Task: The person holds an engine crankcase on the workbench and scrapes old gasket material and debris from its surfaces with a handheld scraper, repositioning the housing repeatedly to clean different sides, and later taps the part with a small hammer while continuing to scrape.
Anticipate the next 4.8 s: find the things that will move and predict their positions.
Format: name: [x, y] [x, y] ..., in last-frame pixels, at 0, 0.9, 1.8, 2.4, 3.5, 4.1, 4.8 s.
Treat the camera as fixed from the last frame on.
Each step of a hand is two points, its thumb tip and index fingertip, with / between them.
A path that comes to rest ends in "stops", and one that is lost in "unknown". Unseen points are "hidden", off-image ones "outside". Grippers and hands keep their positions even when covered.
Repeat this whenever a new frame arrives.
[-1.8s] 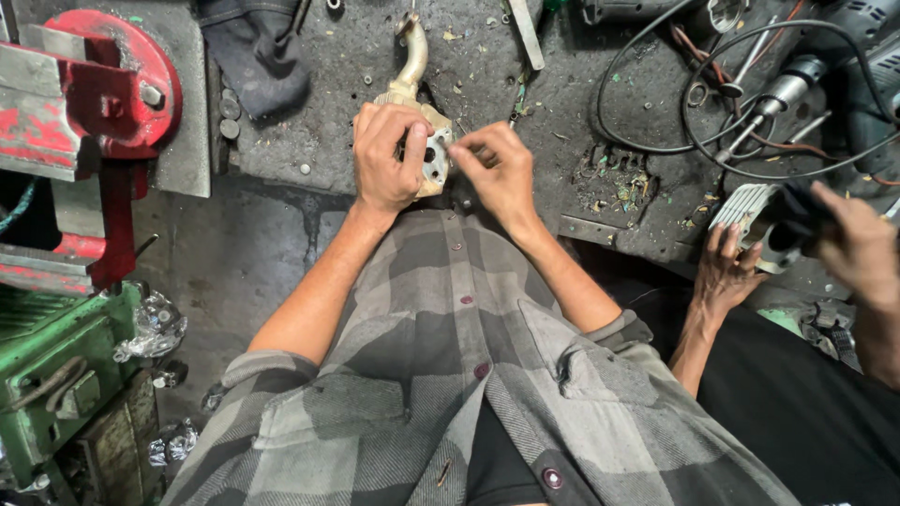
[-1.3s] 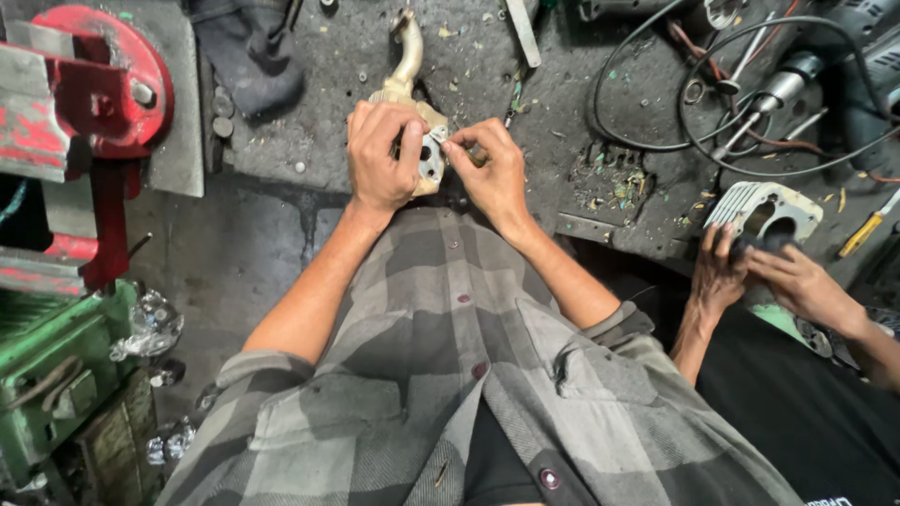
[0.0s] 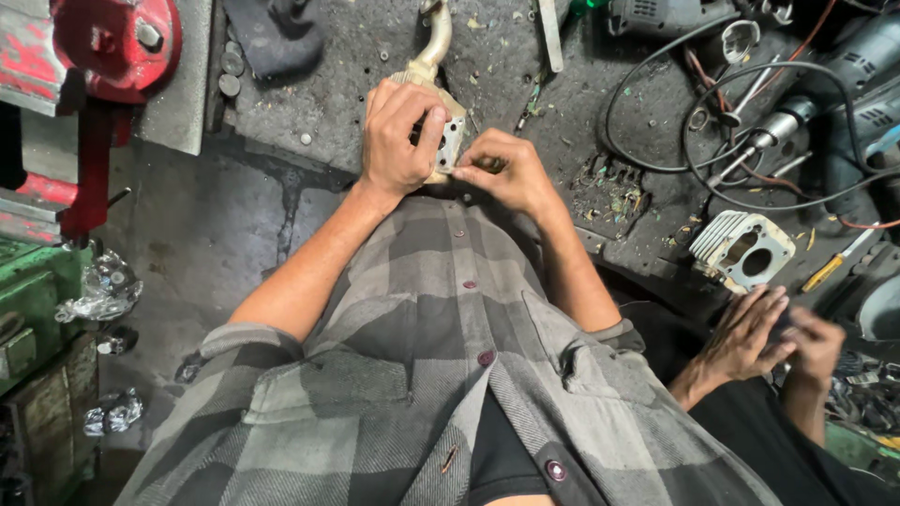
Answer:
small yellow-handled scraper: [450, 170] [454, 162] [456, 122] [453, 127] [446, 159] stops
left hand: [442, 111]/[440, 116] [437, 113]/[437, 119] [433, 111]/[433, 113] [432, 109]/[432, 109] [431, 90]/[431, 90] [430, 100]/[428, 99] [429, 101]/[426, 97]
right hand: [455, 173]/[462, 165] [458, 162]/[466, 151] [463, 125]/[473, 115] [462, 131]/[472, 121] [454, 166]/[463, 158] stops

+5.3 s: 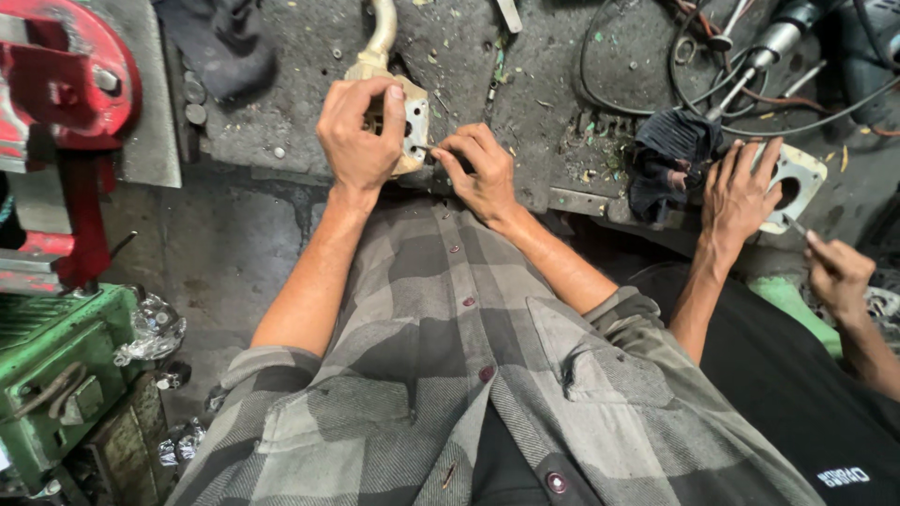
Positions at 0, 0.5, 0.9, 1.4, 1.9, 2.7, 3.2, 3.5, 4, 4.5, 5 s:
engine crankcase with curved pipe: [395, 122] [397, 122] [404, 110] [398, 109] stops
small yellow-handled scraper: [427, 148] [428, 155] [442, 129] [433, 144] [446, 125] [468, 93] [443, 94] [438, 140] [448, 119] [432, 134] [435, 135]
left hand: [394, 89]/[391, 86] [398, 87]/[394, 84] [406, 78]/[402, 74] [397, 66]/[395, 60] [400, 58]/[397, 52] [405, 61]/[402, 51] [397, 59]/[395, 49] [395, 57]/[392, 50] [395, 57]/[395, 52] [397, 60]/[397, 55] [399, 67]/[396, 66]
right hand: [437, 152]/[447, 145] [436, 159]/[447, 153] [451, 132]/[461, 125] [443, 147]/[450, 137] [447, 129]/[457, 119] [487, 80]/[489, 80] [453, 100]/[457, 90] [444, 134]/[447, 127] [454, 123]/[456, 118] [440, 141]/[443, 131] [488, 92]/[479, 93]

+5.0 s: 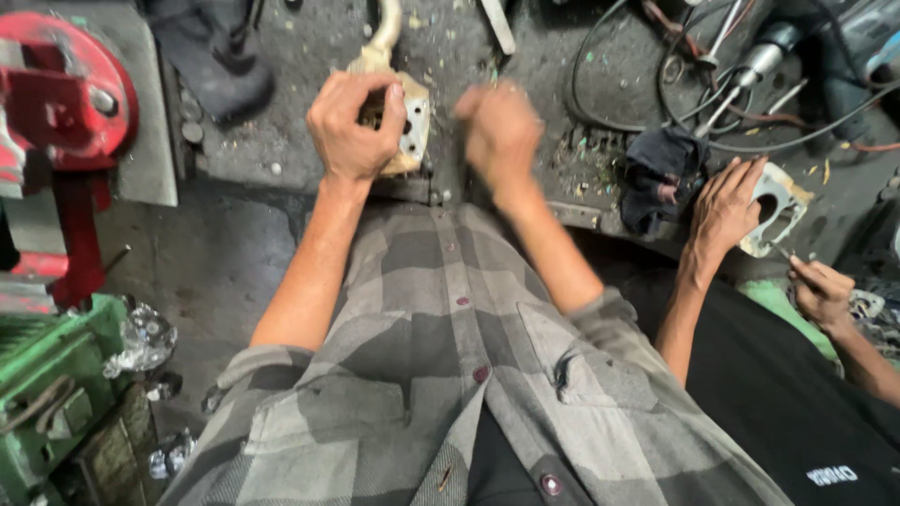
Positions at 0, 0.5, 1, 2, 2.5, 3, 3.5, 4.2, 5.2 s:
engine crankcase with curved pipe: [394, 121] [396, 122] [394, 120] [398, 118] [331, 104] [284, 78] [318, 80] [397, 123] [394, 125]
small yellow-handled scraper: [429, 150] [432, 152] [429, 154] [430, 151] [534, 119] [571, 110] [584, 107] hidden [583, 138]
left hand: [394, 87]/[391, 86] [391, 79]/[390, 77] [390, 77]/[389, 75] [395, 79]/[394, 77] [281, 43]/[291, 39] [319, 96]/[231, 52] [349, 115]/[251, 23] [403, 103]/[384, 77] [383, 75]/[388, 64]
right hand: [481, 108]/[472, 109] [439, 158]/[447, 151] [442, 132]/[443, 129] [452, 128]/[451, 131] [516, 102]/[523, 99] [559, 86]/[567, 81] [572, 107]/[588, 76] [543, 104]/[545, 90] [429, 100]/[421, 75]

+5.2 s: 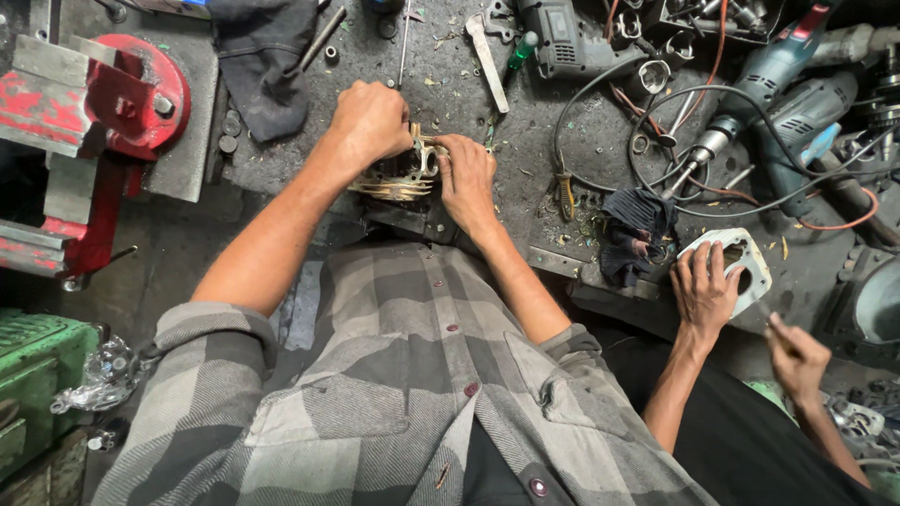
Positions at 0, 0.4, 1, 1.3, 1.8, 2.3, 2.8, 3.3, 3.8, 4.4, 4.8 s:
engine crankcase with curved pipe: [404, 169] [404, 164] [409, 169] [417, 174] [428, 188] [425, 183] [422, 163] [456, 133] [472, 126] [417, 176] [400, 166]
small flat-handled metal hammer: [488, 65] [481, 52] [470, 90] [459, 147] [443, 175] [431, 175] [505, 154] [538, 157] [544, 174] [459, 207] [454, 204]
left hand: [401, 127]/[406, 120] [395, 122]/[382, 98] [401, 212]/[393, 121] [417, 230]/[391, 139] [430, 243]/[396, 157] [429, 241]/[398, 155] [409, 207]/[402, 130] [449, 101]/[502, 97] [465, 187]/[427, 100] [408, 222]/[379, 154] [395, 209]/[360, 138]
right hand: [437, 151]/[433, 130] [476, 113]/[495, 78] [513, 131]/[498, 127] [481, 179]/[479, 184] [466, 222]/[478, 217] [457, 221]/[474, 228] [534, 196]/[519, 210] [558, 191]/[531, 202] [559, 214]/[530, 200] [464, 230]/[467, 224] [462, 222]/[461, 213]

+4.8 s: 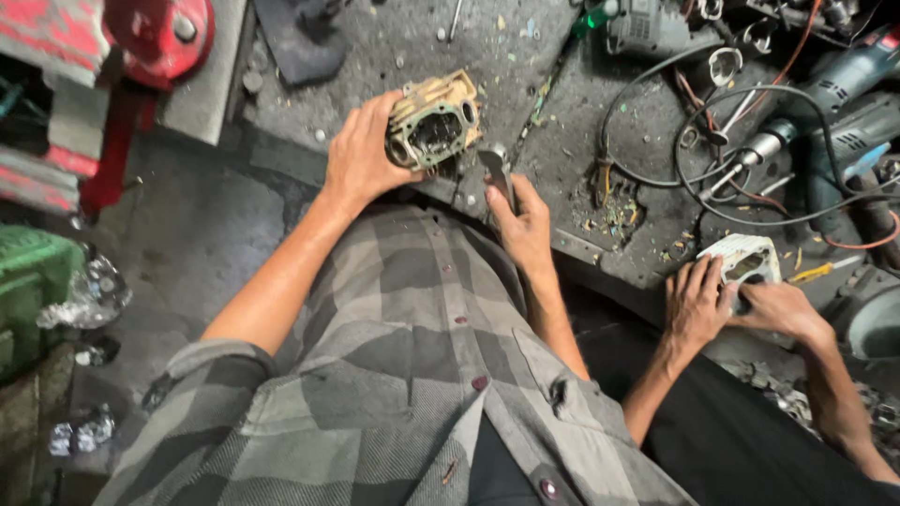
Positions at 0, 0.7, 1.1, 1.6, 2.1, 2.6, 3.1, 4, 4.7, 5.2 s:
small flat-handled metal hammer: [498, 180] [461, 182] [588, 199] [492, 182] [453, 189] [496, 178] [519, 184] [463, 179] [501, 171] [478, 175]
right hand: [489, 193]/[489, 182] [462, 197]/[460, 186] [554, 208]/[539, 195] [480, 197]/[482, 200] [453, 201]/[469, 211] [482, 196]/[479, 204] [512, 185]/[497, 190] [464, 189]/[481, 201] [490, 185]/[491, 193] [472, 186]/[486, 199]

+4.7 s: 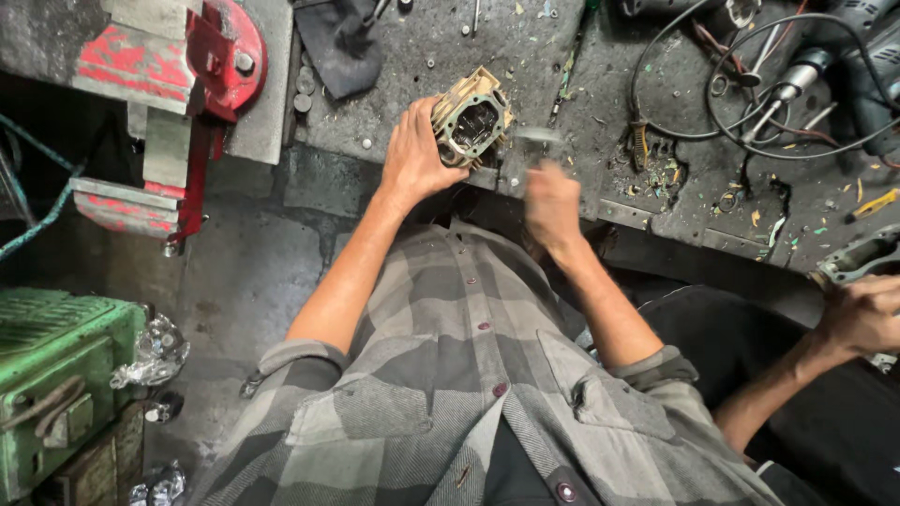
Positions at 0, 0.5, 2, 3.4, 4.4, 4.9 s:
small flat-handled metal hammer: [539, 152] [514, 162] [510, 169] [578, 134] [531, 143] [594, 118]
right hand: [530, 166]/[531, 176] [510, 173]/[525, 185] [515, 176]/[532, 195] [549, 145]/[546, 159] [540, 155]/[544, 173] [582, 129]/[562, 152]

